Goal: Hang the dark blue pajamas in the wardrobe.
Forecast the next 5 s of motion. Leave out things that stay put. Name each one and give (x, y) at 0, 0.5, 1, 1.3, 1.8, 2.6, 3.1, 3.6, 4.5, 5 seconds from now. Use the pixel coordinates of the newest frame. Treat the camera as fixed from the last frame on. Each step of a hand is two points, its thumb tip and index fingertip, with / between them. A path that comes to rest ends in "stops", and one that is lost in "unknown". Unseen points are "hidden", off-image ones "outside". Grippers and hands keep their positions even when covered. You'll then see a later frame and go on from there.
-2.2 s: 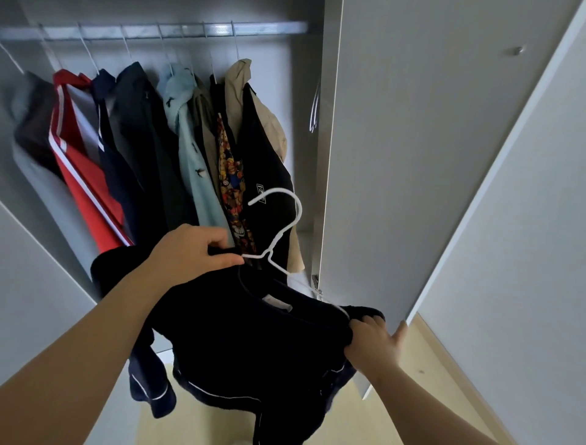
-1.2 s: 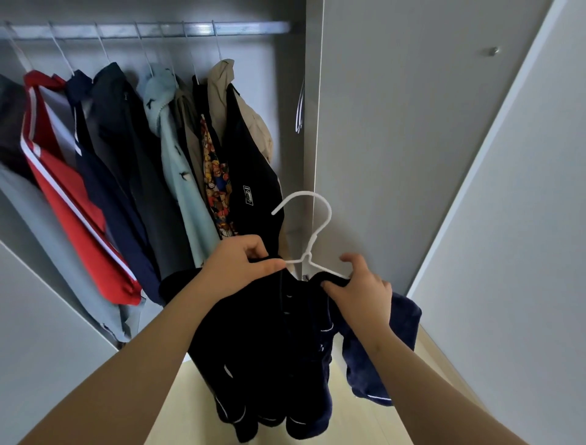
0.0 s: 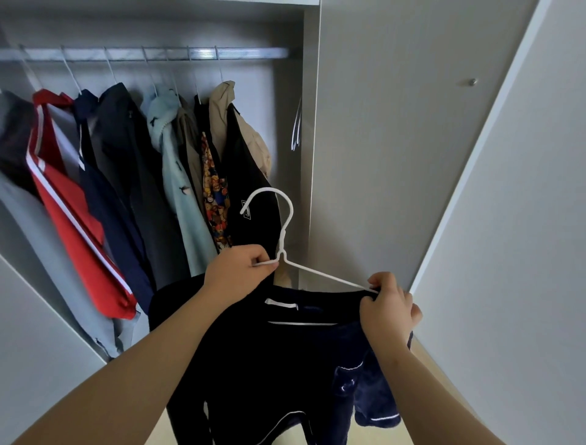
dark blue pajama top: (279, 367) (285, 374) (302, 371) (313, 372) (338, 348) (300, 229) (273, 164) (274, 139) (272, 152) (270, 156)
white wire hanger: (282, 254) (295, 266) (314, 267) (328, 274) (342, 254) (296, 163) (266, 98) (259, 69) (262, 88) (257, 82)
left hand: (275, 258)/(266, 270) (288, 267)/(274, 281) (285, 271)/(268, 282) (295, 280)/(285, 286) (280, 255)/(280, 256) (254, 155)/(255, 158) (242, 105)/(242, 106) (245, 106)/(244, 100) (237, 119)/(238, 114) (241, 132)/(235, 112)
right hand: (375, 303)/(367, 281) (337, 291)/(337, 302) (343, 280)/(351, 298) (325, 284)/(348, 300) (348, 278)/(348, 276) (304, 183)/(298, 178) (270, 111)/(264, 107) (264, 78)/(259, 72) (265, 93)/(264, 99) (268, 108)/(268, 99)

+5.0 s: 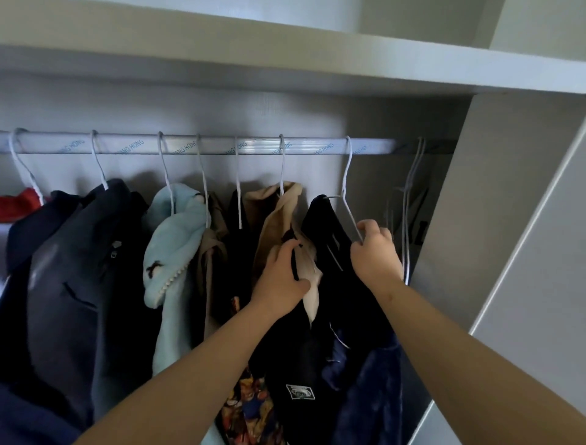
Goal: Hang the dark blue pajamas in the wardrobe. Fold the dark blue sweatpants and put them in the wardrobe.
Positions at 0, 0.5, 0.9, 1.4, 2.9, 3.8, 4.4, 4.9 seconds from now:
dark blue pajama top: (357, 330) (352, 356) (352, 357) (344, 360) hidden hidden hidden hidden
left hand: (306, 278)/(299, 238) (292, 299)/(298, 261) (268, 296)/(281, 269) (311, 348)/(296, 294) unknown
right hand: (361, 242)/(358, 221) (375, 293)/(374, 257) (385, 290)/(382, 270) (350, 346)/(365, 326) unknown

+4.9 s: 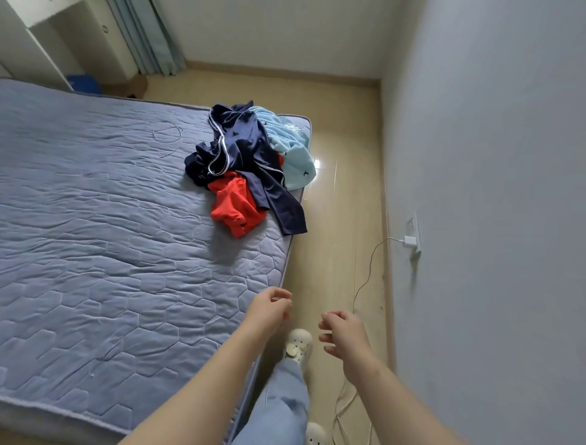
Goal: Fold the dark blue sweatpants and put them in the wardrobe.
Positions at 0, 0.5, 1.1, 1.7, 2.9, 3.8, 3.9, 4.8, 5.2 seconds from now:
dark blue sweatpants with white stripes: (252, 156) (252, 156) (252, 156) (252, 156) (247, 163) (254, 172) (253, 173) (245, 160) (217, 113)
left hand: (286, 305)/(292, 298) (260, 174)/(263, 168) (235, 142)/(234, 136) (233, 141)/(220, 144) (241, 163)/(237, 161) (242, 169)/(240, 170) (231, 155)/(233, 157) (222, 134)/(221, 133) (166, 51)/(177, 55)
right hand: (323, 317)/(320, 318) (285, 174)/(282, 173) (259, 133)/(256, 129) (253, 133)/(250, 129) (249, 136)/(244, 128) (249, 138)/(251, 133) (254, 143)/(250, 141) (226, 120)/(227, 124) (182, 61)/(180, 73)

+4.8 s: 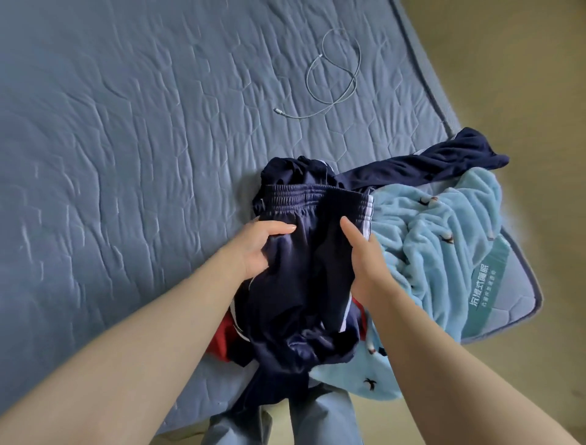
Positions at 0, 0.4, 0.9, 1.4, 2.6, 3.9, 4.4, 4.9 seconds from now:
dark blue sweatpants with white stripes: (302, 280) (235, 267) hidden hidden hidden hidden hidden hidden
left hand: (295, 231)/(297, 225) outside/(95, 83) unknown
right hand: (334, 217)/(335, 219) (181, 95)/(200, 105) unknown

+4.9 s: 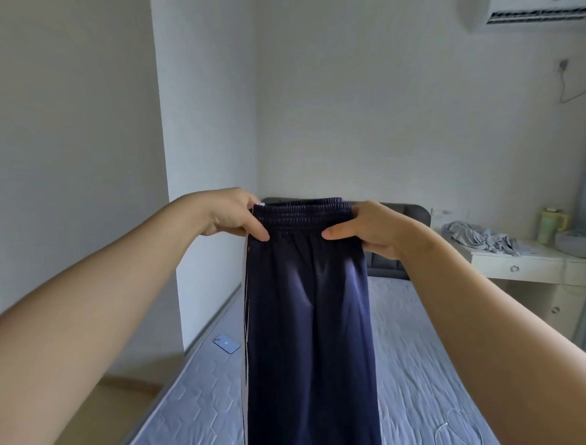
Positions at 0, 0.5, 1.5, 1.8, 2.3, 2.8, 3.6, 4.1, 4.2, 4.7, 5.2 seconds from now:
dark blue sweatpants with white stripes: (311, 330) (278, 304) (242, 379) outside outside outside outside outside outside outside outside
left hand: (265, 239)/(275, 224) (254, 213)/(247, 204) (210, 309)/(212, 289) outside outside outside outside outside outside outside outside
right hand: (321, 238)/(317, 230) (295, 215)/(296, 216) (279, 314)/(279, 313) outside outside outside outside outside outside outside outside

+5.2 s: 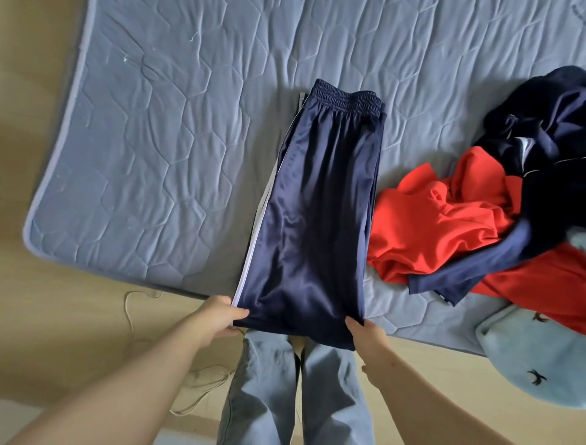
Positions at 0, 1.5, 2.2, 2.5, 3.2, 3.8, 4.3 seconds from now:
dark blue sweatpants with white stripes: (316, 220) (331, 150) (324, 160) (279, 192) (285, 190) (281, 205) (178, 164)
left hand: (246, 313)/(239, 313) (242, 67)/(263, 110) (291, 178)/(284, 163) (236, 187)/(236, 174) (235, 171)/(219, 177) (251, 194)/(249, 197) (92, 143)/(121, 160)
right hand: (347, 318)/(345, 320) (425, 132)/(407, 130) (338, 173)/(348, 167) (299, 214)/(308, 203) (310, 212)/(312, 215) (298, 207)/(304, 215) (233, 129)/(239, 134)

